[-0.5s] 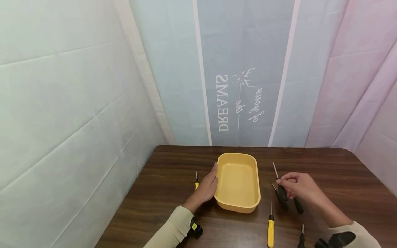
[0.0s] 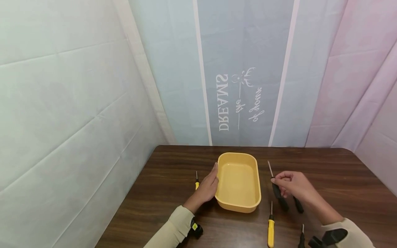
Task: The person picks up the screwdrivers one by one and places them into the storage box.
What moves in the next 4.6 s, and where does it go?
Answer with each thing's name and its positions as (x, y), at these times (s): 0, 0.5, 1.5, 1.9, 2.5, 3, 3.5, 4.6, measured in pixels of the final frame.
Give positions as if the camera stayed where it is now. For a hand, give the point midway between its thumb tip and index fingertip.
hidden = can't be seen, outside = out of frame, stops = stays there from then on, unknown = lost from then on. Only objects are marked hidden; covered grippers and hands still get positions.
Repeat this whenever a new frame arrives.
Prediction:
long black-handled screwdriver: (275, 183) (269, 178) (260, 177) (258, 178) (256, 180) (253, 180) (249, 180) (244, 185)
right hand: (277, 183) (271, 177) (262, 177) (260, 178) (258, 180) (256, 180) (252, 180) (247, 184)

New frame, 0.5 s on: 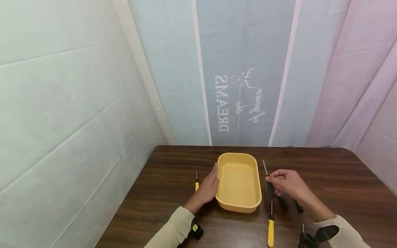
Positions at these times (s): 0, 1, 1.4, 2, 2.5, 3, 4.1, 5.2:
long black-handled screwdriver: (269, 182) (260, 181) (258, 182) (256, 184) (253, 184) (249, 184) (244, 188) (241, 188)
right hand: (272, 181) (262, 181) (260, 182) (258, 184) (256, 184) (252, 184) (247, 188) (247, 189)

